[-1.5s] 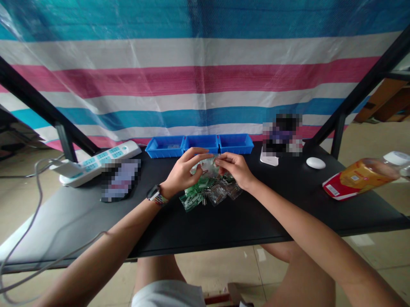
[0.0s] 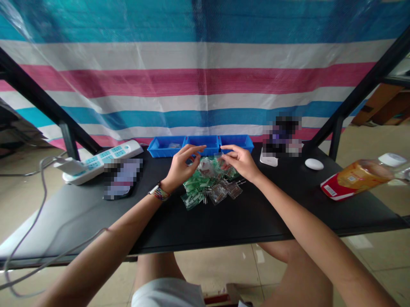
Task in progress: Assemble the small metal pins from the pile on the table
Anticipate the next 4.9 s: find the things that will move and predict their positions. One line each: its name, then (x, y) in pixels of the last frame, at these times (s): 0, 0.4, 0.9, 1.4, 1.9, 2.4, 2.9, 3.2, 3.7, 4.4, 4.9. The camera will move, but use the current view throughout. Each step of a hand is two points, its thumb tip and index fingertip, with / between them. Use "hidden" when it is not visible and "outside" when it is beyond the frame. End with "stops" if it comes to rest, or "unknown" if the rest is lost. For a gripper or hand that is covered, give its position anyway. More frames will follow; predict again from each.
small clear plastic bag of pins: (208, 164) (208, 161) (209, 162) (204, 149) (175, 143) hidden hidden hidden hidden hidden hidden
small clear plastic bag of pins: hidden hidden hidden hidden hidden hidden (214, 160) (213, 162) (210, 164) (177, 141) hidden
left hand: (201, 156)/(205, 149) (210, 166)/(213, 162) (205, 162)/(211, 156) (201, 152)/(201, 150) (169, 137)/(166, 137) (189, 151)/(189, 148) (206, 166)/(217, 158) (206, 165)/(214, 159) (205, 164)/(212, 152) (177, 141)/(172, 137) (183, 149)/(184, 146)
right hand: (222, 156)/(220, 150) (219, 156)/(215, 154) (216, 159)/(218, 167) (223, 152)/(219, 162) (213, 178)/(208, 172) (213, 170)/(207, 171) (218, 157)/(216, 158) (219, 158)/(216, 153) (215, 162)/(215, 152) (222, 173)/(226, 170) (228, 163)/(227, 168)

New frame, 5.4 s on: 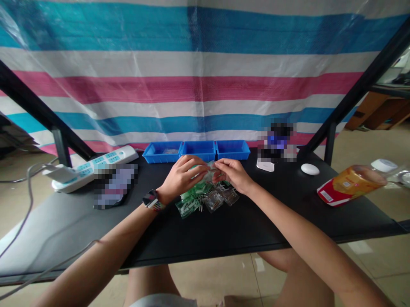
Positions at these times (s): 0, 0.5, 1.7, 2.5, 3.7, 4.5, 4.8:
small clear plastic bag of pins: (211, 170) (206, 171) (172, 153) hidden hidden hidden hidden
small clear plastic bag of pins: hidden hidden hidden (210, 169) (193, 157) hidden hidden
left hand: (205, 173)/(211, 170) (201, 169)/(206, 158) (169, 147)/(173, 159) (207, 175)/(216, 169) (194, 158)/(196, 155) (186, 159)/(189, 148) (201, 172)/(211, 164)
right hand: (216, 163)/(214, 166) (212, 166)/(213, 165) (212, 182)/(210, 181) (213, 167)/(212, 162) (212, 175)/(211, 169) (213, 171)/(210, 173) (215, 163)/(212, 166)

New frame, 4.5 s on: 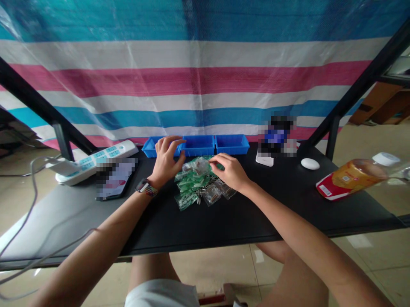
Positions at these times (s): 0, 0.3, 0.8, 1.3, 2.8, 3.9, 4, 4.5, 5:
small clear plastic bag of pins: (202, 165) (206, 159) (205, 162) (207, 160) (205, 164) (186, 147) (178, 143) hidden hidden
left hand: (184, 153)/(187, 142) (199, 166)/(209, 158) (202, 164)/(204, 160) (200, 166)/(210, 160) (200, 164)/(205, 159) (184, 148)/(185, 141) (178, 145)/(177, 137) (179, 150)/(179, 144) (202, 168)/(212, 164)
right hand: (211, 165)/(208, 167) (212, 157)/(209, 160) (208, 165)/(209, 159) (209, 162)/(212, 155) (208, 164)/(209, 161) (211, 173)/(201, 164) (210, 175)/(198, 167) (210, 172)/(207, 175) (212, 158)/(215, 161)

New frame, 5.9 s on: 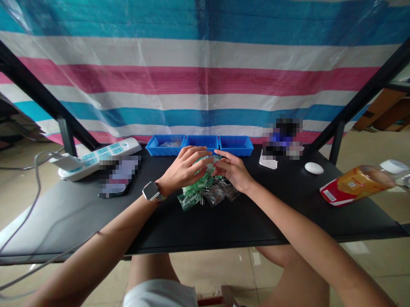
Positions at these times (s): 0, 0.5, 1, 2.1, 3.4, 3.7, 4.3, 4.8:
small clear plastic bag of pins: (212, 164) (191, 142) (178, 146) hidden hidden hidden hidden hidden
small clear plastic bag of pins: hidden hidden hidden (208, 162) (195, 144) hidden hidden hidden
left hand: (206, 169)/(214, 162) (187, 147)/(189, 140) (181, 149)/(184, 143) (207, 166)/(210, 166) (193, 147)/(188, 143) unknown
right hand: (216, 163)/(215, 152) (219, 162)/(217, 160) (212, 176)/(208, 169) (210, 168)/(212, 165) (218, 159)/(218, 163) (219, 163)/(216, 163) (213, 172)/(208, 170) (215, 160)/(214, 154)

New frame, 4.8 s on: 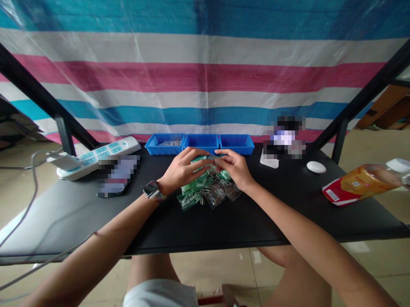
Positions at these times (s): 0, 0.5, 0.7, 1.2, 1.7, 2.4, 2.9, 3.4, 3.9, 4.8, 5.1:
small clear plastic bag of pins: (212, 161) (211, 161) (210, 162) (180, 138) hidden hidden hidden hidden hidden hidden hidden
small clear plastic bag of pins: hidden hidden hidden hidden hidden (209, 161) (211, 159) (192, 144) (174, 142) hidden hidden
small green plastic bag of pins: hidden hidden hidden hidden hidden hidden hidden hidden (219, 167) (212, 157) (213, 158)
left hand: (207, 168)/(213, 162) (207, 165)/(210, 158) (202, 162)/(212, 155) (180, 141)/(179, 138) (180, 147)/(181, 140) (207, 165)/(208, 164) (202, 164)/(216, 158) (193, 148)/(192, 143) (174, 142)/(170, 137) (206, 168)/(217, 162) (207, 161)/(209, 158)
right hand: (214, 159)/(214, 154) (212, 164)/(213, 158) (215, 161)/(216, 153) (212, 172)/(209, 168) (214, 164)/(212, 167) (213, 164)/(212, 160) (215, 161)/(215, 164) (221, 157)/(219, 163) (218, 169)/(215, 160) (216, 160)/(215, 150) (214, 164)/(214, 158)

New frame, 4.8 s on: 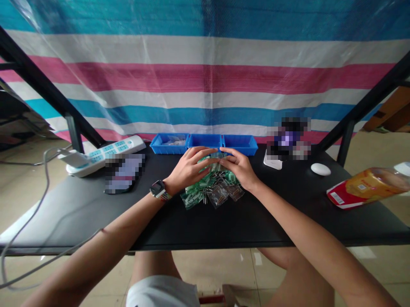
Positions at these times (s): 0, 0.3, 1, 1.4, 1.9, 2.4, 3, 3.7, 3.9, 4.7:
small green plastic bag of pins: (216, 157) (216, 158) (216, 159) (231, 144) (239, 144) (239, 144) (239, 144) (239, 144) (239, 144) hidden
small green plastic bag of pins: hidden hidden hidden hidden hidden (215, 166) (217, 158) (215, 160) (215, 161) (239, 142)
left hand: (210, 168)/(221, 162) (211, 161)/(213, 157) (211, 162)/(211, 160) (209, 158)/(209, 156) (207, 159)/(208, 160) (208, 168)/(213, 164) (212, 167)/(218, 156) (207, 159)/(212, 146) (209, 162)/(216, 154) (206, 154)/(207, 154)
right hand: (219, 160)/(219, 150) (218, 164)/(217, 158) (225, 156)/(221, 153) (232, 148)/(235, 149) (232, 155)/(231, 157) (221, 170)/(216, 166) (222, 157)/(221, 149) (222, 158)/(225, 162) (222, 159)/(224, 163) (232, 148)/(234, 152)

